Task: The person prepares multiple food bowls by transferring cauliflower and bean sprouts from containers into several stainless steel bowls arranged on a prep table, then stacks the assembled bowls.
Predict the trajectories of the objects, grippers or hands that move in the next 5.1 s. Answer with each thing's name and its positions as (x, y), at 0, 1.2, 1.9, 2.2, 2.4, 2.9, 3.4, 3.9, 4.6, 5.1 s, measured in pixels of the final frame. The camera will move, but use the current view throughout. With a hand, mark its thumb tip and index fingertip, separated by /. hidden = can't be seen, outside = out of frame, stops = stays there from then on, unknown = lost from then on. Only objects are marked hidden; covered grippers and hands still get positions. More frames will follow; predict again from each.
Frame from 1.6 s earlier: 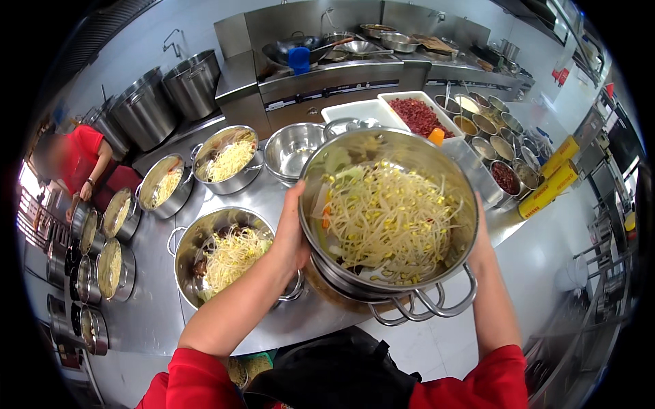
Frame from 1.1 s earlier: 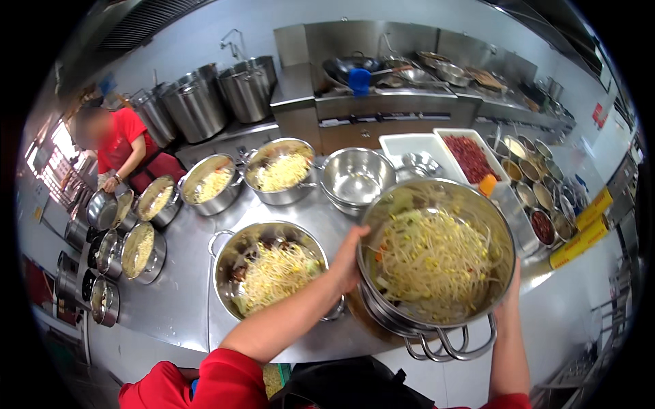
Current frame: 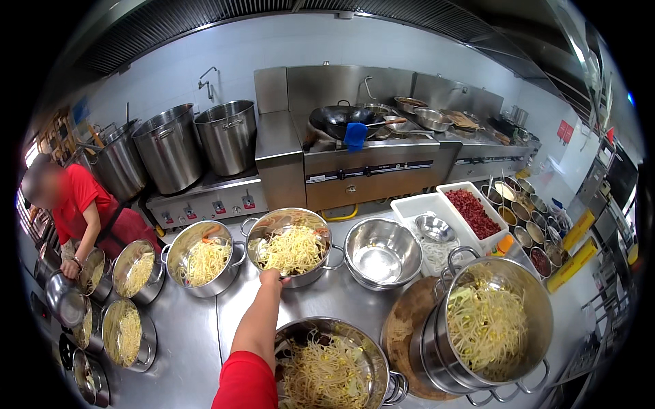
steel two-handled pot of bean sprouts: (289, 246) (438, 286) (528, 316) (521, 318) (506, 324) stops
steel two-handled pot of bean sprouts: (137, 271) (137, 271) (137, 271) (137, 271) (137, 271) (183, 311) (180, 351) (165, 337) (536, 301) (549, 294)
left hand: (279, 273)/(276, 265) (302, 307)/(305, 295) (483, 329)/(476, 331) (488, 342)/(468, 331) (391, 380)/(385, 353) (179, 350)/(178, 349) (160, 375)/(158, 372) (135, 371)/(131, 353) (466, 391)/(456, 341) (529, 336)/(515, 312)
right hand: outside (487, 343)/(476, 333) (557, 340)/(555, 346) (564, 337)/(558, 339) (557, 366)/(550, 368) outside (212, 375)/(214, 360) (200, 349)/(203, 342) (593, 268)/(588, 259) (585, 263)/(586, 259)

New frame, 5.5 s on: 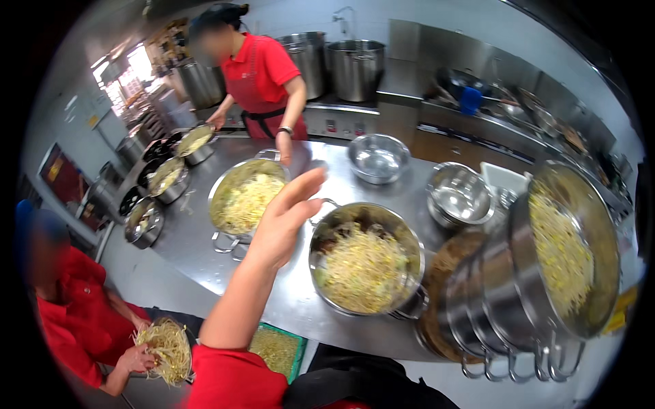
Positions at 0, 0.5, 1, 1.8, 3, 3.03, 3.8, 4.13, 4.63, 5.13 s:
steel two-handled pot of bean sprouts: (195, 143) (195, 143) (195, 143) (245, 151) (248, 183) (249, 183) (262, 188) stops
steel two-handled pot of vegetables and sprouts: (144, 222) (144, 222) (144, 222) (144, 222) (144, 222) (144, 222) (144, 222) (144, 222) (156, 217) (166, 218)
left hand: (313, 208)/(316, 179) (237, 233)/(238, 237) (226, 212)/(231, 220) (240, 178)/(241, 179) (229, 217)/(233, 222) (230, 216)/(235, 222) (214, 221)/(217, 224) (184, 216)/(171, 214) (179, 226)/(175, 223) (212, 205)/(196, 198)

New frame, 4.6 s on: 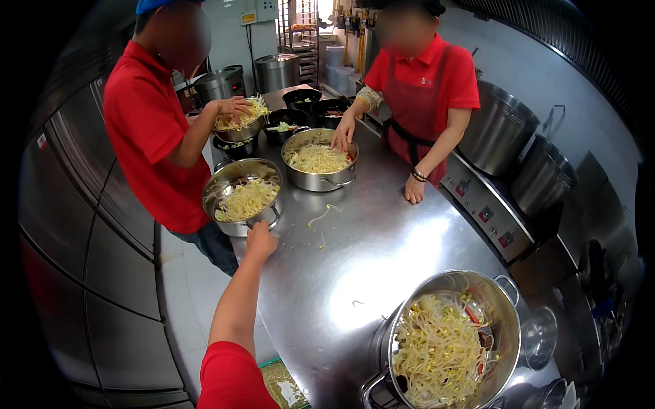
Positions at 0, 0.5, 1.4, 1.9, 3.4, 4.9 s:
steel two-handled pot of vegetables and sprouts: (244, 197) (257, 208) (257, 208) (258, 208) (311, 284) (463, 332)
left hand: (271, 239)/(266, 228) (335, 248)/(320, 222) (346, 244)/(336, 247) (307, 234)/(294, 220) (277, 321)/(282, 318) (388, 341)/(382, 341)
right hand: outside outside outside outside outside (520, 367)/(518, 351)

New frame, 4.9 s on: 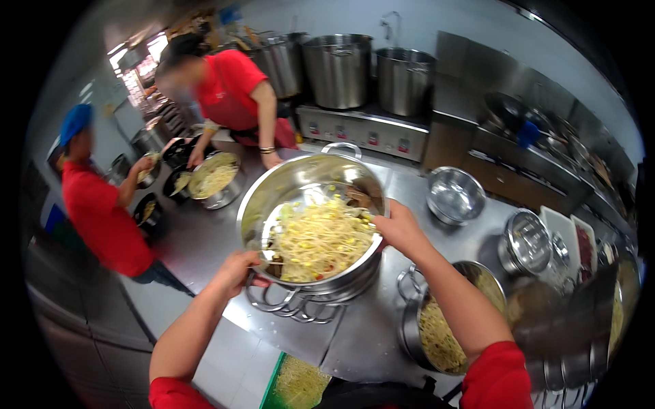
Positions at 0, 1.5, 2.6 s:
left hand: (257, 256)/(263, 262) (389, 333)/(392, 318) (374, 328)/(377, 321)
right hand: (375, 218)/(370, 209) (482, 352)/(473, 350) outside

